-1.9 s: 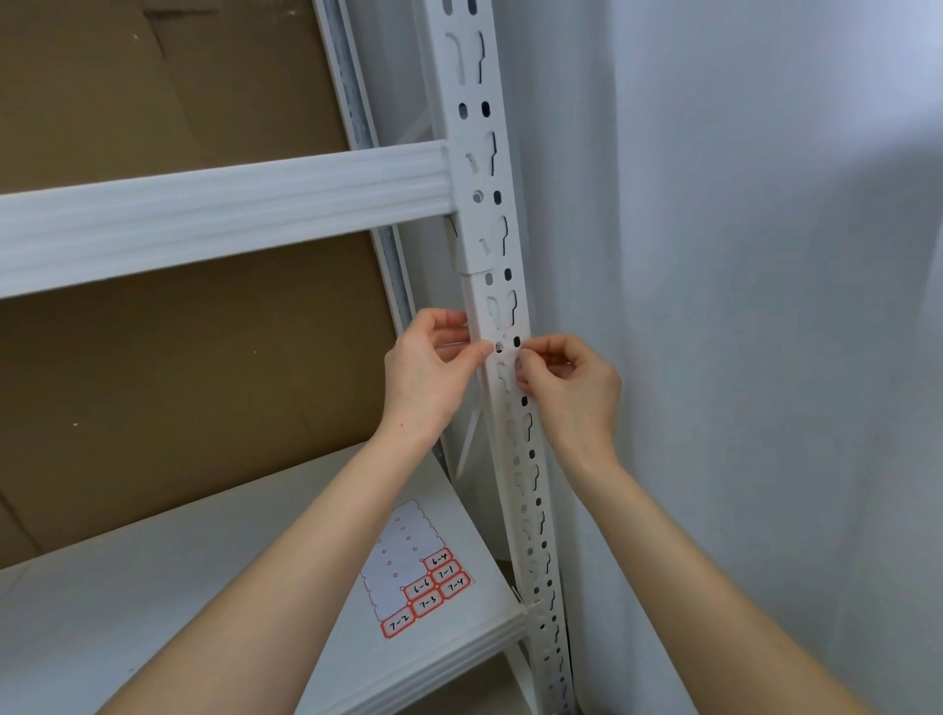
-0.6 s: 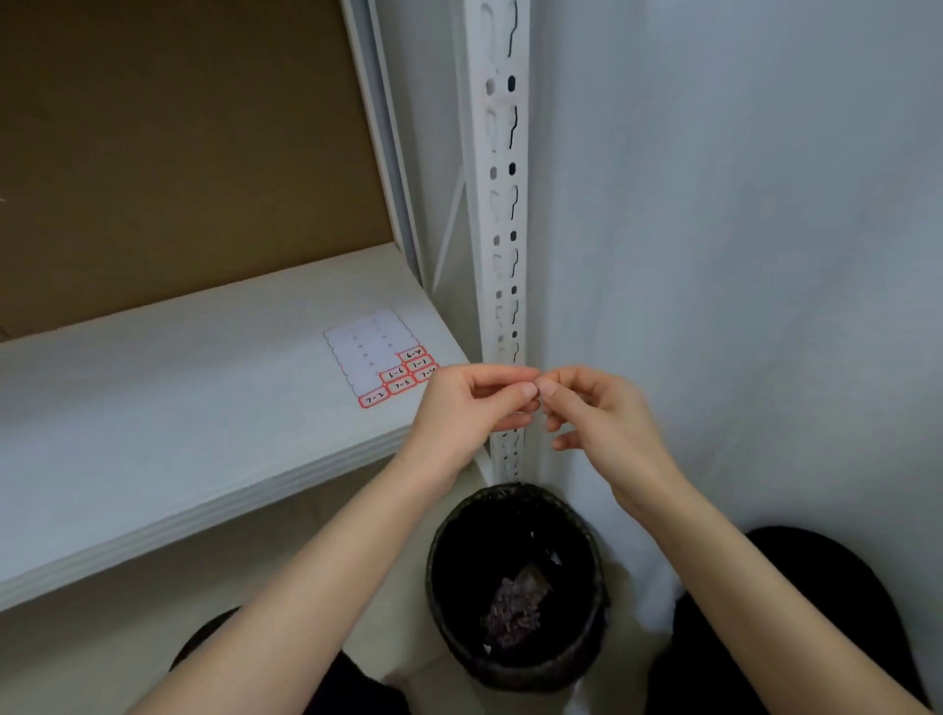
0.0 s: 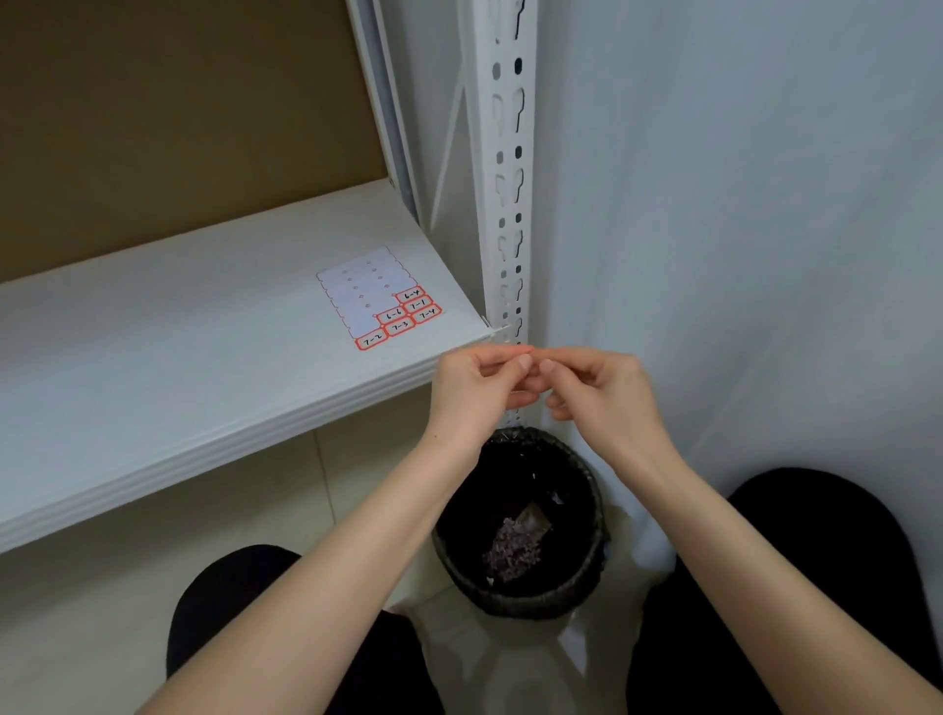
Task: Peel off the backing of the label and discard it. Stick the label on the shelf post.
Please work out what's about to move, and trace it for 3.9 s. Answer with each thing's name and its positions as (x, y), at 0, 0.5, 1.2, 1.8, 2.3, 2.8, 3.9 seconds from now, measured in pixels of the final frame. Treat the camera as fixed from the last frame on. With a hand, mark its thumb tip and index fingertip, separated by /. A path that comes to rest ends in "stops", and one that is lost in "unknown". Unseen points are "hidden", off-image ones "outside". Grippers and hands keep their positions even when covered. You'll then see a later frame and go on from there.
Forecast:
small white and red label scrap: (533, 361) (537, 375) (531, 412) hidden hidden hidden hidden
left hand: (523, 364)/(532, 355) (530, 377)/(540, 373) (516, 409)/(531, 410) (513, 143)/(524, 152) outside outside outside
right hand: (547, 363)/(521, 353) (560, 374)/(547, 371) (559, 380)/(552, 393) (552, 152)/(560, 134) outside outside outside

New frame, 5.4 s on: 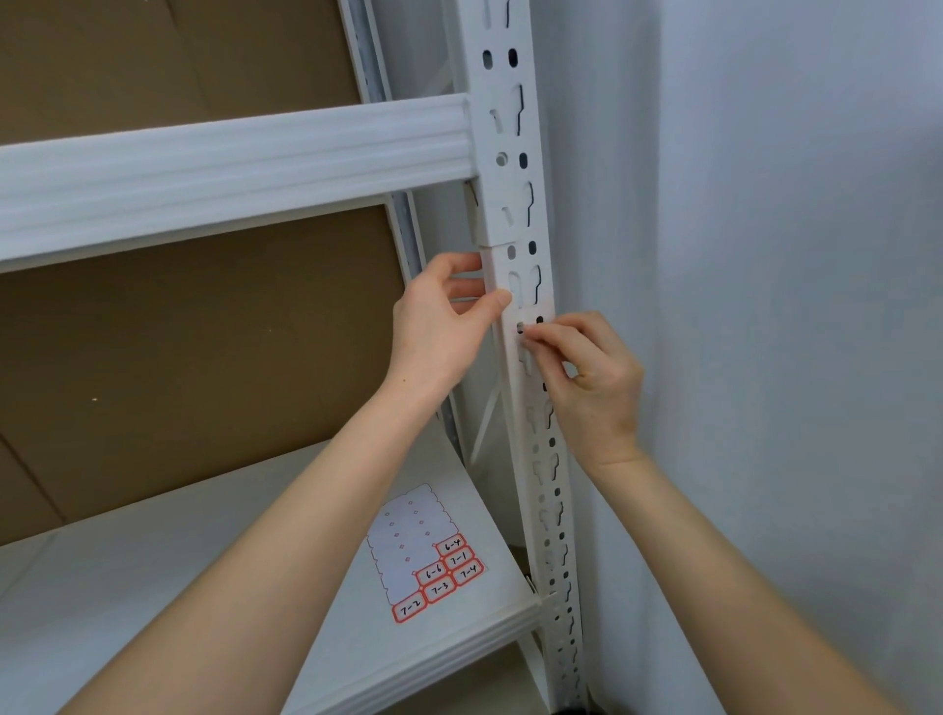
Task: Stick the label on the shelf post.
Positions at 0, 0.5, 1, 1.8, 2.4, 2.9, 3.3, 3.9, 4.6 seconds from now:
right hand: (536, 331)/(535, 329) (528, 339)/(535, 328) (532, 325)/(532, 332) (531, 327)/(533, 334) (555, 322)/(546, 324) (542, 319)/(540, 326) (545, 340)/(548, 338) (531, 340)/(528, 344) (517, 321)/(518, 335)

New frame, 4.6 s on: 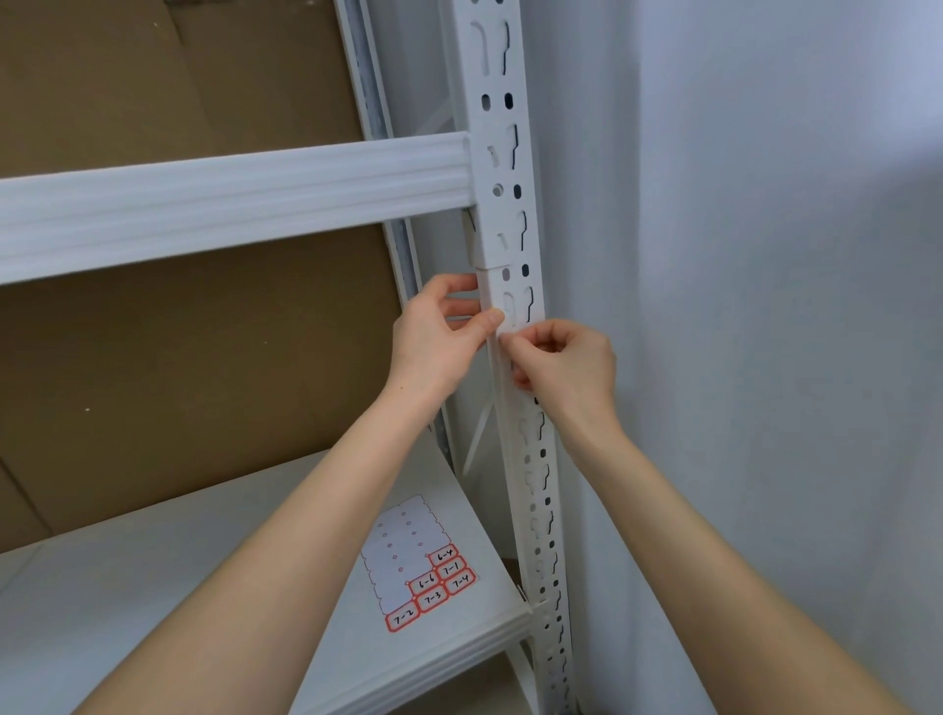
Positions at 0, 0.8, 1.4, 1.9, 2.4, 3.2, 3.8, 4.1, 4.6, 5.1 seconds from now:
right hand: (510, 337)/(511, 350) (528, 323)/(527, 331) (550, 333)/(547, 334) (546, 331)/(552, 339) (540, 341)/(542, 344) (541, 354)/(539, 354) (535, 350)/(536, 355) (551, 350)/(549, 353) (542, 348)/(544, 354) (538, 348)/(539, 353)

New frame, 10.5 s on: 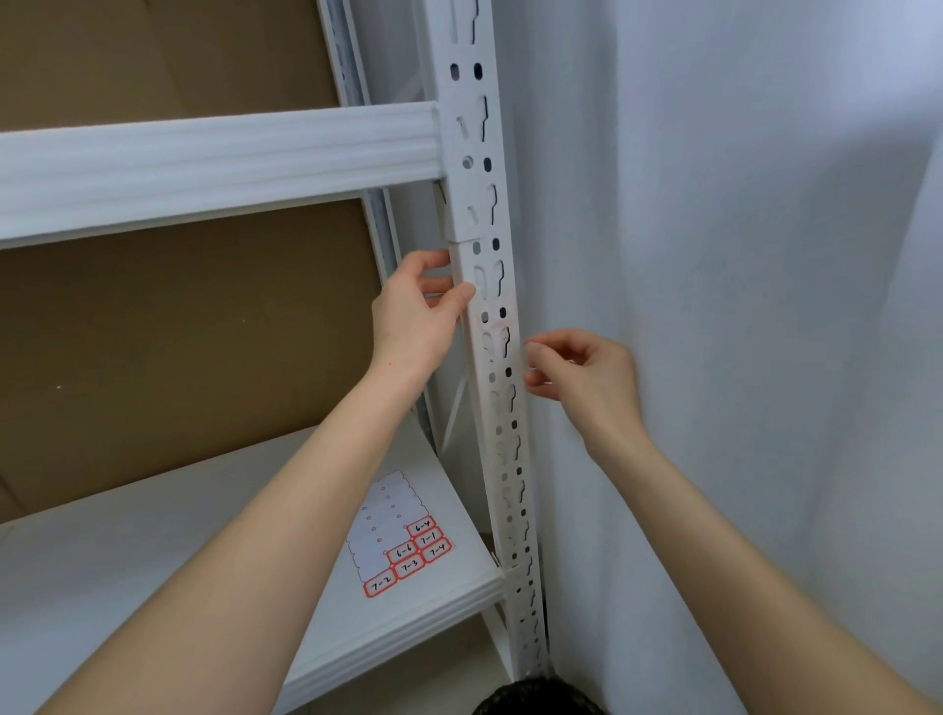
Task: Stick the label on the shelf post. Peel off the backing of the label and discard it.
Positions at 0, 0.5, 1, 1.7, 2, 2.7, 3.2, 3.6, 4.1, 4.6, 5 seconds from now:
small white and red label scrap: (528, 343) (509, 334) (521, 334) (553, 577) (555, 610) (567, 640) (568, 643) (570, 651) (571, 642) (559, 654) (552, 663)
left hand: (472, 282)/(454, 253) (472, 282)/(453, 252) (471, 282)/(453, 253) (537, 579)/(557, 560) (550, 621)/(557, 606) (560, 643)/(568, 629) (554, 630)/(569, 637) (565, 646)/(572, 649) (562, 638)/(565, 638) (547, 646)/(557, 667) (552, 670)/(535, 704)
right hand: (535, 352)/(525, 346) (512, 332)/(514, 339) (527, 331)/(519, 318) (554, 575)/(549, 582) (553, 611)/(547, 621) (558, 649)/(565, 661) (568, 645)/(552, 658) (569, 660)/(556, 672) (575, 640)/(562, 645) (565, 648)/(563, 666) (579, 653)/(571, 671)

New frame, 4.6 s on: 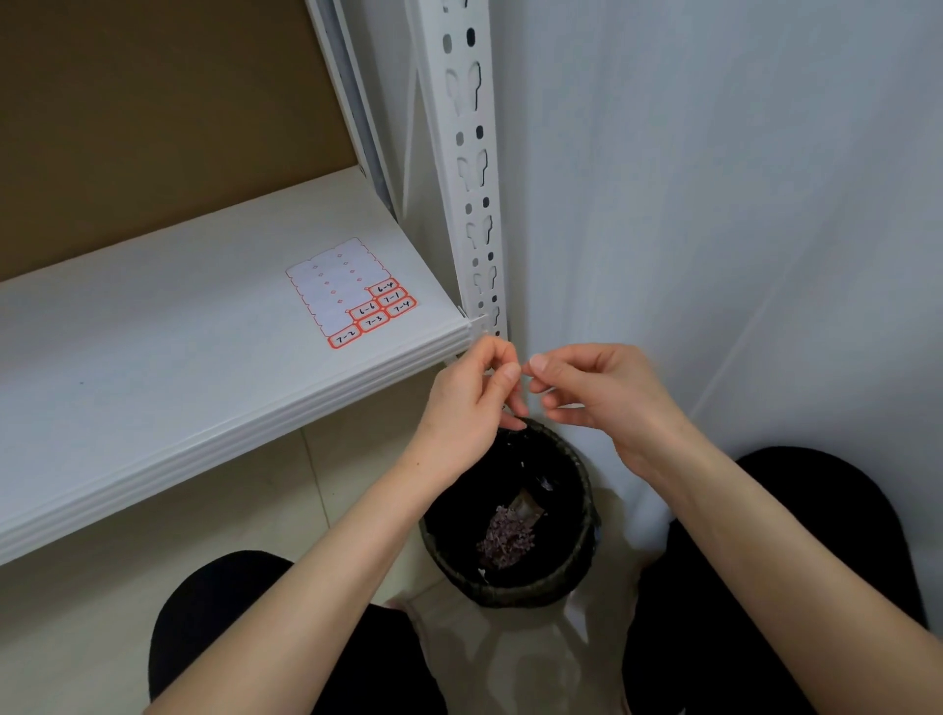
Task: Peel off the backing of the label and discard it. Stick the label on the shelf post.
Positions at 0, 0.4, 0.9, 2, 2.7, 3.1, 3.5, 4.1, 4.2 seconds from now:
left hand: (510, 364)/(519, 376) (513, 383)/(496, 410) (498, 418)/(512, 415) (490, 420)/(497, 414) (435, 87)/(431, 47) outside outside outside outside
right hand: (527, 358)/(525, 371) (541, 364)/(532, 378) (532, 379)/(528, 393) (524, 388)/(518, 402) (498, 96)/(510, 72) outside outside outside outside

